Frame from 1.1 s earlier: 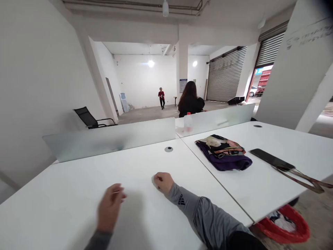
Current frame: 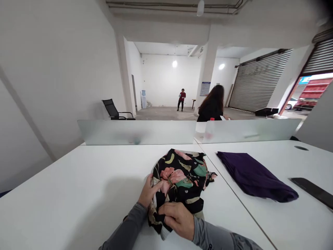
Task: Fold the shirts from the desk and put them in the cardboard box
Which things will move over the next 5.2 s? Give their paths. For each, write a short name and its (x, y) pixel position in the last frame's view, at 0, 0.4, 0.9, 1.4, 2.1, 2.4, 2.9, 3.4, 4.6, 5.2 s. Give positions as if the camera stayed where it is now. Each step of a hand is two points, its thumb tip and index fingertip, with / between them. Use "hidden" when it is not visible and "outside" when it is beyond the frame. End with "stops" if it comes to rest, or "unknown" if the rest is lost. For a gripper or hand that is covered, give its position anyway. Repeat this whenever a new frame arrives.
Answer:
black floral shirt: (180, 182) (173, 183) (174, 181) (168, 180) (170, 197) (154, 198) (158, 206) (158, 195) (162, 201) (155, 204)
left hand: (162, 181)/(157, 174) (150, 178)/(148, 173) (159, 186)/(161, 177) (143, 170)/(145, 167) (44, 95)/(64, 95) (109, 126)/(116, 124) (138, 163)/(141, 155) (149, 145)/(148, 140) (149, 171)/(153, 162) (141, 233)/(137, 225)
right hand: (162, 222)/(156, 220) (167, 218)/(163, 211) (184, 177)/(180, 175) (184, 168)/(184, 162) (268, 86)/(250, 90) (197, 117)/(197, 121) (176, 161)/(174, 157) (172, 145)/(171, 143) (172, 163)/(172, 156) (186, 236)/(186, 225)

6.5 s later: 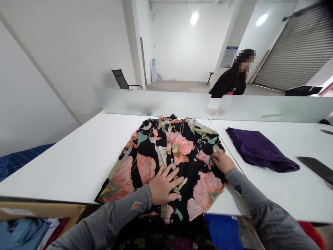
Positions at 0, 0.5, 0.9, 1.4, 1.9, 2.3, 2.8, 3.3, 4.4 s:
black floral shirt: (169, 161) (170, 163) (167, 161) (172, 169) (180, 168) (174, 168) (173, 170) (168, 163) (158, 161)
left hand: (179, 198)/(184, 178) (179, 200)/(184, 178) (181, 199)/(184, 179) (169, 139)/(166, 126) (170, 108)/(172, 105) (161, 109)/(163, 108) (162, 109)/(165, 110) (162, 139)/(163, 135) (93, 164)/(93, 169)
right hand: (213, 156)/(212, 155) (229, 109)/(226, 109) unknown

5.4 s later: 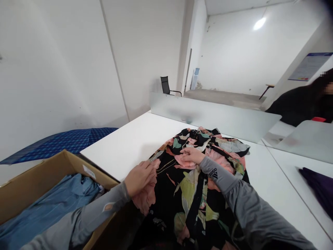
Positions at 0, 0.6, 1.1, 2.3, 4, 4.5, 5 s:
black floral shirt: (197, 184) (205, 184) (206, 180) (208, 185) (218, 179) (212, 174) (213, 175)
left hand: (154, 173)/(159, 168) (172, 214)/(174, 211) (181, 200)/(188, 181) (191, 158)/(192, 150) (194, 145)/(192, 145) (193, 150)/(193, 143) (194, 165)/(199, 157)
right hand: (180, 157)/(180, 154) (221, 128)/(216, 127) unknown

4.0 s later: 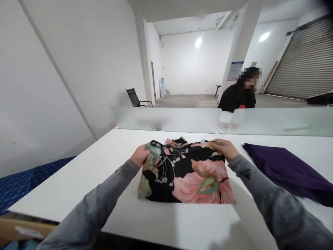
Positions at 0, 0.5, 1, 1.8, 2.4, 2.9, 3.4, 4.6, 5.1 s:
black floral shirt: (185, 174) (182, 171) (184, 172) (176, 186) (171, 176) (173, 174) (145, 190) hidden hidden
left hand: (157, 149)/(158, 150) (161, 154)/(161, 147) (167, 168)/(170, 159) (161, 215)/(174, 206) (147, 171)/(144, 177) (156, 175)/(151, 162) (127, 190)/(129, 183) unknown
right hand: (209, 146)/(210, 147) (197, 151)/(198, 143) (202, 160)/(199, 154) (206, 186)/(195, 177) (188, 160)/(188, 157) (182, 171)/(180, 163) (158, 179)/(162, 178) (192, 198)/(188, 189) (279, 178)/(277, 169)

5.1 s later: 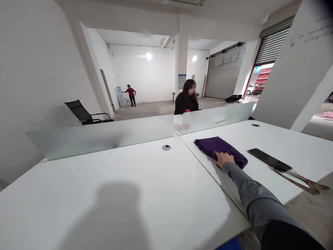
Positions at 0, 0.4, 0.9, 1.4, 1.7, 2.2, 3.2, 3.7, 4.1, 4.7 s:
purple button-up shirt: (221, 151) (188, 163) (148, 208) (157, 202) (152, 213) (137, 225) (144, 211) (141, 194) (142, 192) (141, 186)
right hand: (217, 159)/(216, 153) (190, 174)/(183, 166) (173, 177)/(172, 174) (182, 183)/(183, 184) (184, 170)/(187, 176) (177, 171)/(174, 169) (213, 81)/(214, 75) (154, 127)/(153, 120) (152, 197)/(148, 190) (186, 149)/(188, 152)

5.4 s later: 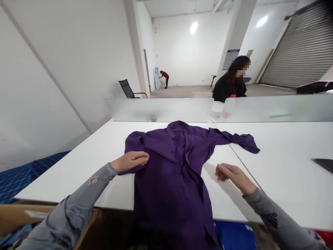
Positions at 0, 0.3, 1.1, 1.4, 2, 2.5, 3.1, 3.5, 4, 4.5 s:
purple button-up shirt: (172, 170) (170, 168) (173, 167) (175, 169) (171, 173) (181, 178) (177, 170) (178, 162) stops
left hand: (146, 161)/(151, 160) (161, 145)/(163, 140) (154, 150)/(149, 147) (143, 181)/(140, 184) (139, 197)/(135, 184) (131, 210)/(132, 211) (169, 140)/(169, 135) (173, 129)/(174, 128) (172, 127)/(172, 122) (177, 135)/(176, 131)
right hand: (218, 167)/(216, 176) (198, 146)/(199, 140) (193, 153)/(196, 154) (202, 172)/(208, 175) (201, 190)/(196, 170) (265, 223)/(269, 226) (184, 152)/(181, 149) (183, 141)/(182, 137) (181, 141)/(180, 136) (182, 128)/(179, 127)

